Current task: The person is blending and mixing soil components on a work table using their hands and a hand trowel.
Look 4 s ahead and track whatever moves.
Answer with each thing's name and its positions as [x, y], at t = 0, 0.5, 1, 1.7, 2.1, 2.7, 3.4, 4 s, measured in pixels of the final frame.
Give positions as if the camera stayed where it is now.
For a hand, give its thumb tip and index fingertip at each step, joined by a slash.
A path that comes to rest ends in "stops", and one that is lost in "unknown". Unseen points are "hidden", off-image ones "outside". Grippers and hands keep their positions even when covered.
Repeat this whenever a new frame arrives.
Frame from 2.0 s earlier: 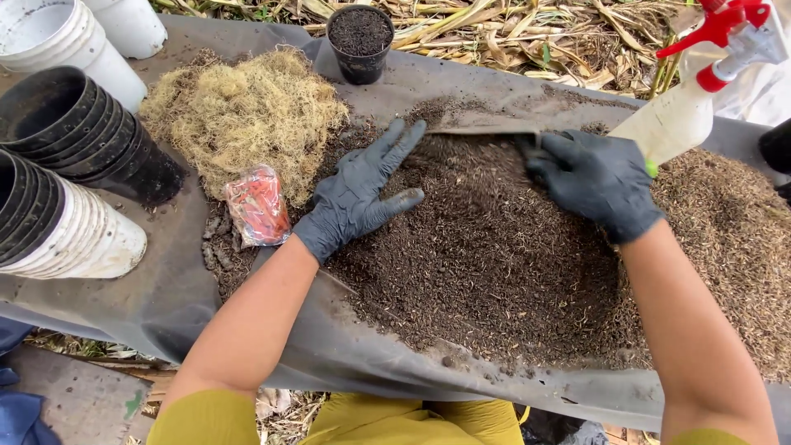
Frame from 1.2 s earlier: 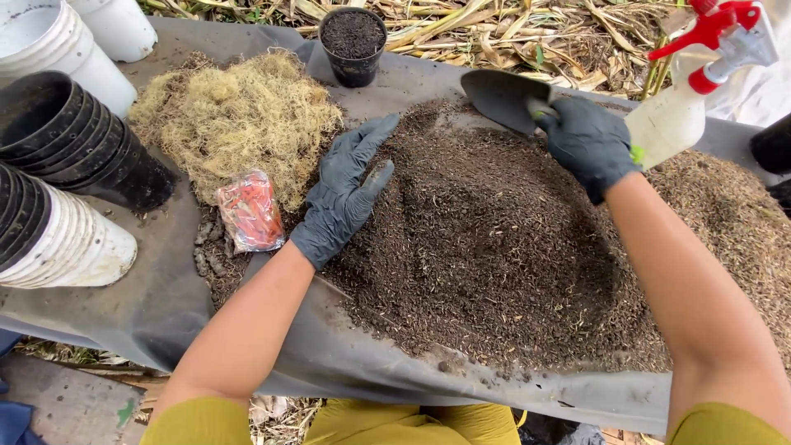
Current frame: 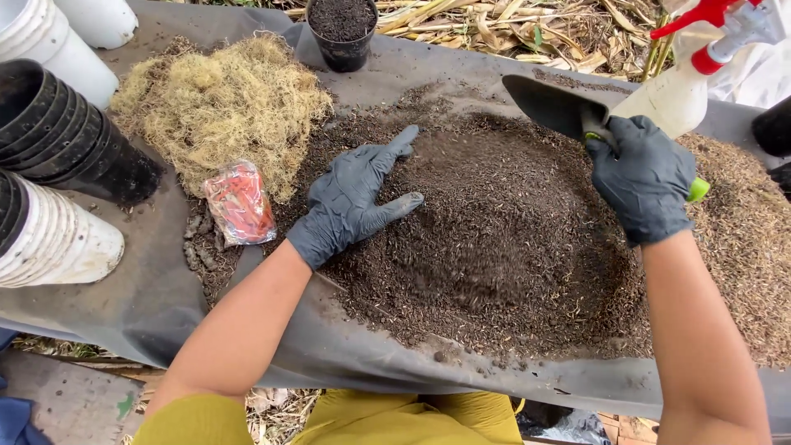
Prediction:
hand trowel with green-tipped handle: [591, 125] [547, 139] [635, 196] [628, 205] stops
left hand: [418, 198]/[413, 127] [416, 195]/[409, 124] [420, 198]/[423, 135] [417, 233]/[429, 147] [414, 221]/[423, 165] [411, 221]/[423, 166] [446, 273]/[456, 148] [445, 173]/[461, 116]
right hand: [591, 132]/[599, 142] [542, 150]/[541, 134] [628, 204]/[634, 184] [603, 208]/[621, 169] [602, 199]/[612, 174] [603, 199]/[613, 174] [483, 250]/[490, 160] [508, 182]/[501, 160]

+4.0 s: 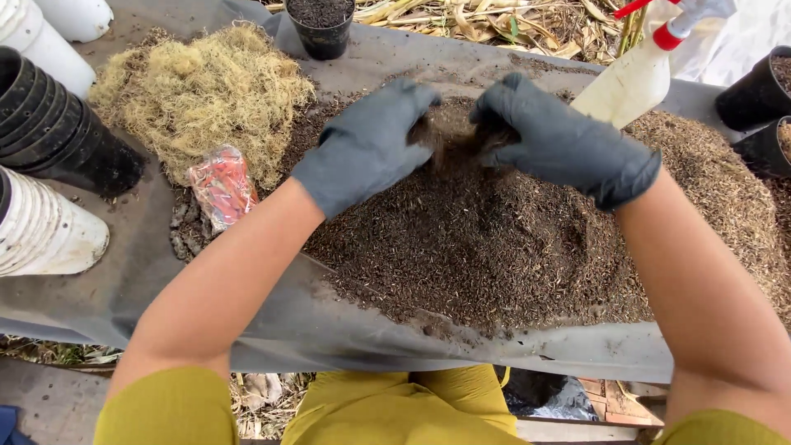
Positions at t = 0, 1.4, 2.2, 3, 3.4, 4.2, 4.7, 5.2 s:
left hand: [426, 151]/[438, 96] [416, 164]/[409, 104] [400, 168]/[396, 131] [400, 147]/[402, 134] [378, 145]/[382, 144] [421, 162]/[416, 121] [417, 160]/[416, 120] [417, 157]/[416, 120]
right hand: [486, 157]/[478, 136] [510, 152]/[527, 128] [490, 125]/[483, 106] [419, 186]/[422, 122] stops

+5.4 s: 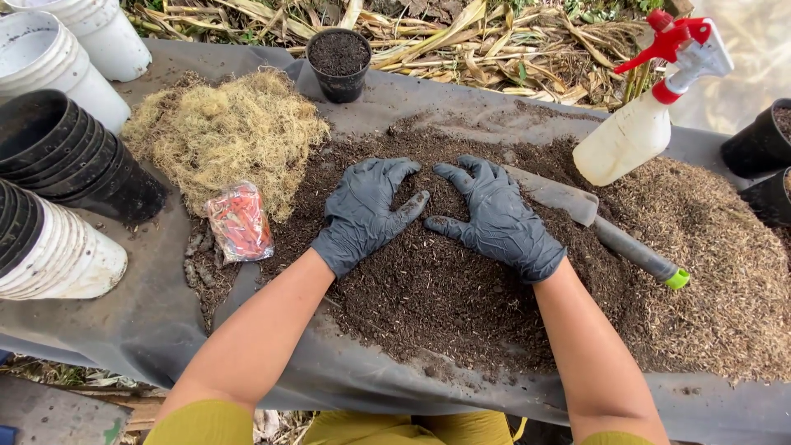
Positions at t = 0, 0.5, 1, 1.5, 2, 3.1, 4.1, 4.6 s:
left hand: [425, 200]/[423, 163] [419, 208]/[431, 171] [420, 198]/[413, 173] [424, 203]/[419, 173] [430, 214]/[434, 184] [406, 191]/[408, 210] [407, 192]/[407, 209] [419, 184]/[409, 176]
right hand: [428, 222]/[432, 165] [464, 210]/[452, 188] [507, 177]/[514, 158] [494, 193]/[493, 188] [464, 211]/[468, 190] [466, 195]/[477, 212] [465, 201]/[477, 213] [489, 209]/[496, 193]

